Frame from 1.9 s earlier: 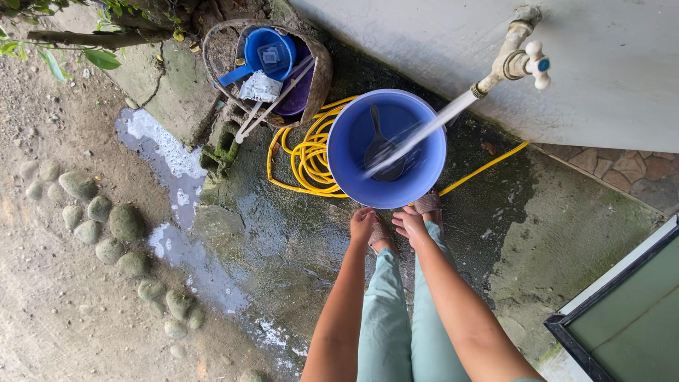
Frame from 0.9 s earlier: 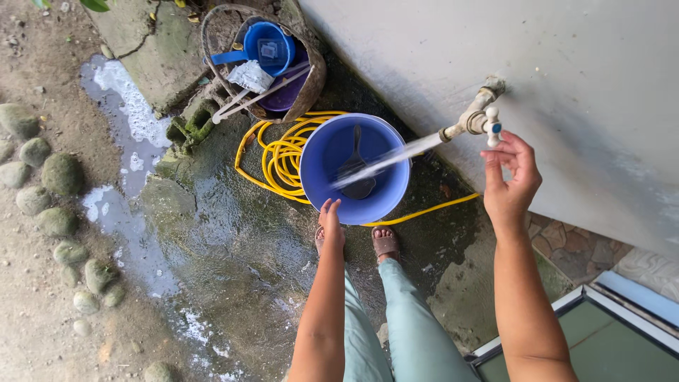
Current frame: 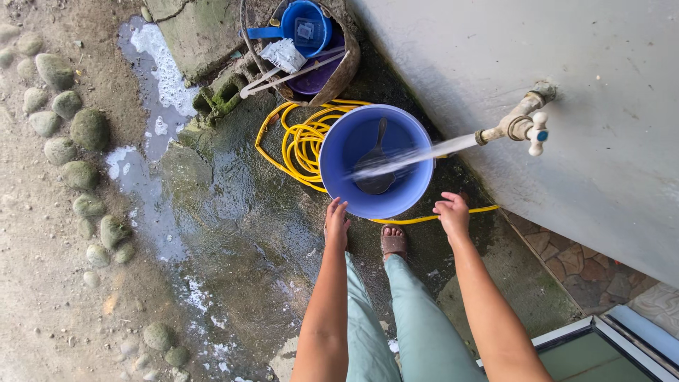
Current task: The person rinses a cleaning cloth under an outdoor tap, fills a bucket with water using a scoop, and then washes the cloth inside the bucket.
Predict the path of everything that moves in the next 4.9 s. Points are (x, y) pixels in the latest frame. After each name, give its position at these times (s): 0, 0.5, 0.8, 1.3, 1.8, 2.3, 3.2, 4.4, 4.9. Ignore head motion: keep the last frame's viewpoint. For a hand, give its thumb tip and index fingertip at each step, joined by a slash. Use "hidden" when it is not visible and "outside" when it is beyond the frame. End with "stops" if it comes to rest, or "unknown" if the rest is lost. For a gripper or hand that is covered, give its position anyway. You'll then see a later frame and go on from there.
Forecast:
gray water scoop: (375, 169) (375, 169) (375, 169) (375, 169) (382, 171) (379, 166) (436, 231) (402, 234) (391, 243)
left hand: (345, 202)/(338, 197) (344, 203)/(337, 198) (355, 207)/(343, 198) (354, 200)/(336, 178) (361, 203)/(343, 180) (354, 208)/(339, 187) (354, 213)/(339, 192) (367, 259)/(369, 244) (373, 289)/(371, 279)
right hand: (438, 203)/(442, 193) (415, 200)/(431, 192) (397, 196)/(395, 190) (385, 156)/(378, 146) (392, 152)/(394, 153) (404, 174)/(409, 177) (459, 264)/(465, 251) (424, 255)/(426, 241) (416, 263)/(410, 248)

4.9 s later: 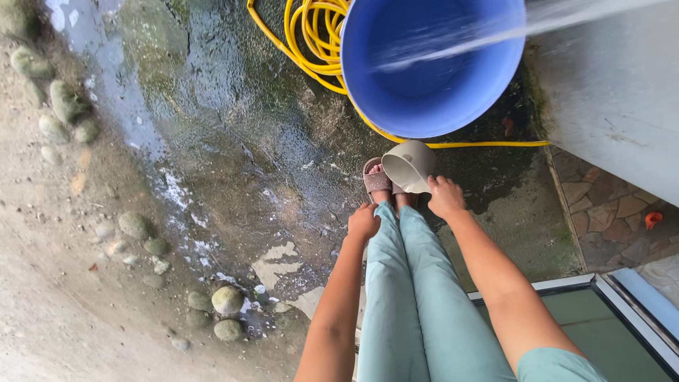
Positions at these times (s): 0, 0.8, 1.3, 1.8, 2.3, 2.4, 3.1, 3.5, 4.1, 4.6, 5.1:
gray water scoop: (410, 167) (400, 165) (407, 168) (419, 172) (421, 178) (426, 172) (423, 101) (414, 98) (437, 35) stops
left hand: (376, 217)/(375, 205) (364, 214)/(363, 203) (368, 215)/(365, 205) (366, 218)/(364, 209) (364, 220)/(362, 212) (368, 220)/(366, 211) (388, 175)/(391, 168) (407, 140)/(408, 134) (477, 86)/(479, 79) (536, 59)/(548, 30) (427, 180)/(434, 156)
right hand: (434, 195)/(430, 176) (415, 188)/(412, 175) (424, 194)/(419, 178) (430, 199)/(429, 188) (431, 213)/(435, 200) (434, 217)/(434, 207) (427, 154)/(439, 136) (450, 124)/(441, 118) outside outside outside

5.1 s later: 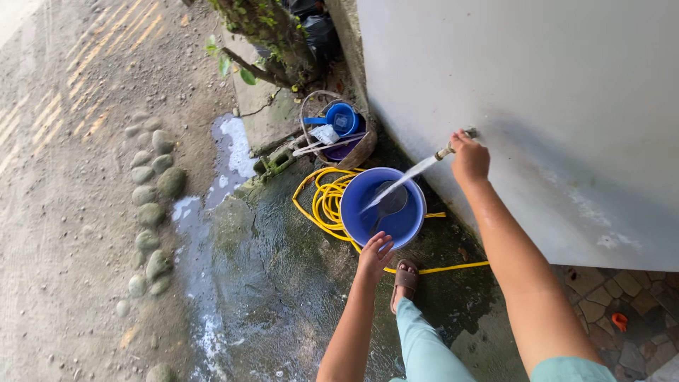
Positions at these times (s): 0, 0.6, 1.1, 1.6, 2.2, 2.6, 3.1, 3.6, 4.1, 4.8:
left hand: (381, 238)/(384, 230) (362, 218)/(364, 211) (385, 197)/(390, 189) (382, 177)/(387, 167) (397, 181)/(403, 173) (378, 182)/(382, 177) (337, 198)/(337, 196) (336, 204)/(341, 214) (337, 208)/(343, 216) (371, 227)/(368, 221)
right hand: (460, 148)/(452, 135) (463, 147)/(452, 134) (460, 149)/(451, 135) (458, 151)/(452, 134) (450, 145)/(462, 149) (464, 153)/(447, 145) (441, 196)/(429, 197) (426, 208)/(416, 212) (419, 191)/(423, 187) (385, 228)/(386, 222)

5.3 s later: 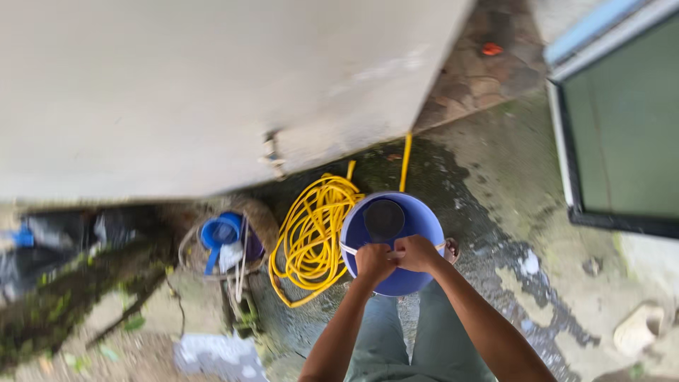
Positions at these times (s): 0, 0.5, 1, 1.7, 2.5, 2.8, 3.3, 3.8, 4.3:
large blue-violet bucket: (393, 242) (545, 287) outside outside outside outside outside outside outside
left hand: (394, 260)/(390, 258) (525, 302)/(522, 286) outside unknown
right hand: (400, 261)/(404, 254) (524, 297)/(524, 291) outside outside outside outside outside outside outside

